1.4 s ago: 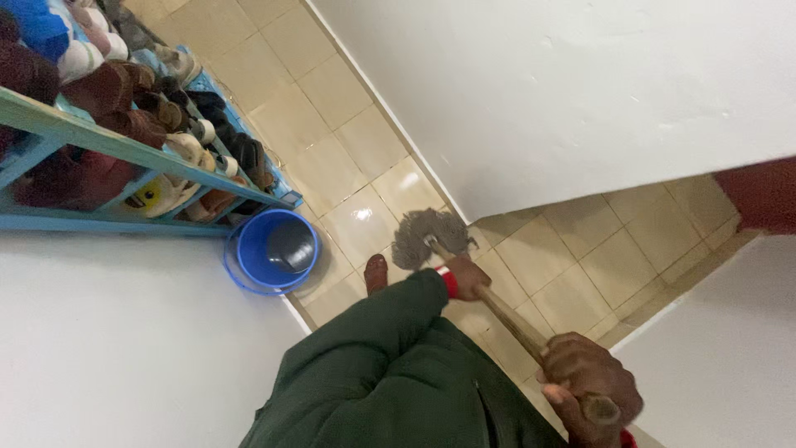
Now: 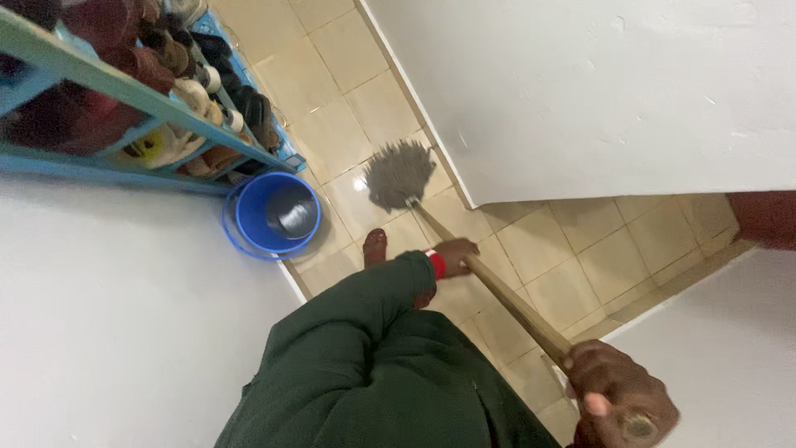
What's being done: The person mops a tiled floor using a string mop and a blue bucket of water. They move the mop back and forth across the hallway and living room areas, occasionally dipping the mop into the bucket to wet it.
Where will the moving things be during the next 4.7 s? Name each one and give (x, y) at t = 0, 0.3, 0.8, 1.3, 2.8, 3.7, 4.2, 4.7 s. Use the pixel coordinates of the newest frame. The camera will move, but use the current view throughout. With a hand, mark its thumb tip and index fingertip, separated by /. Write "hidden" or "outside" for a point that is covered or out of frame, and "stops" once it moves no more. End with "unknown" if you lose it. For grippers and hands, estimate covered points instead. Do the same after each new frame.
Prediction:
string mop with wooden handle: (488, 277) (486, 298) (396, 199) (304, 119) (408, 180) (364, 98) (396, 98) (303, 62)
left hand: (474, 272)/(481, 252) (486, 295)/(488, 288) (398, 193)/(404, 182) (363, 169)/(363, 151) (397, 169)/(391, 159) (419, 146)/(420, 126) (405, 122)/(399, 121) (318, 74)/(322, 71)
right hand: (588, 390)/(595, 420) (571, 390)/(588, 405) (445, 264)/(454, 269) (360, 201)/(367, 195) (480, 233)/(499, 222) (444, 169)/(451, 168) (445, 43)/(459, 57) (329, 91)/(343, 86)

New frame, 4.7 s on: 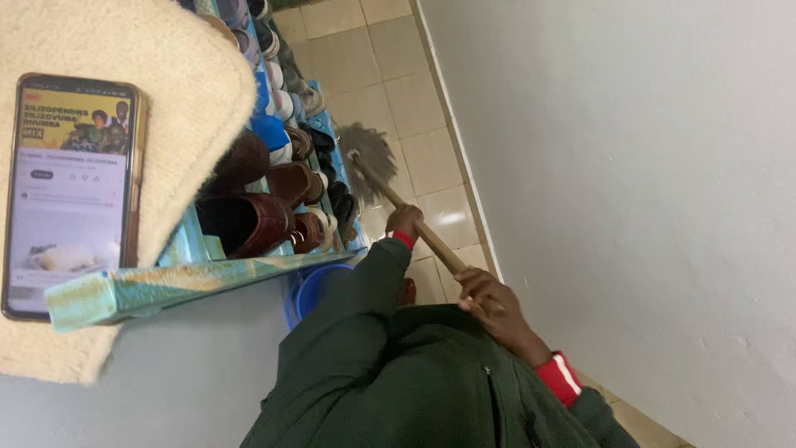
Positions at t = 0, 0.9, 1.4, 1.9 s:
string mop with wooden handle: (423, 231) (461, 248) (581, 351) (573, 332)
left hand: (420, 220)/(424, 218) (460, 245)/(463, 223) (551, 337)/(553, 320) (540, 323)/(540, 314)
right hand: (460, 303)/(473, 302) (508, 331)/(522, 343) outside (635, 424)/(671, 439)

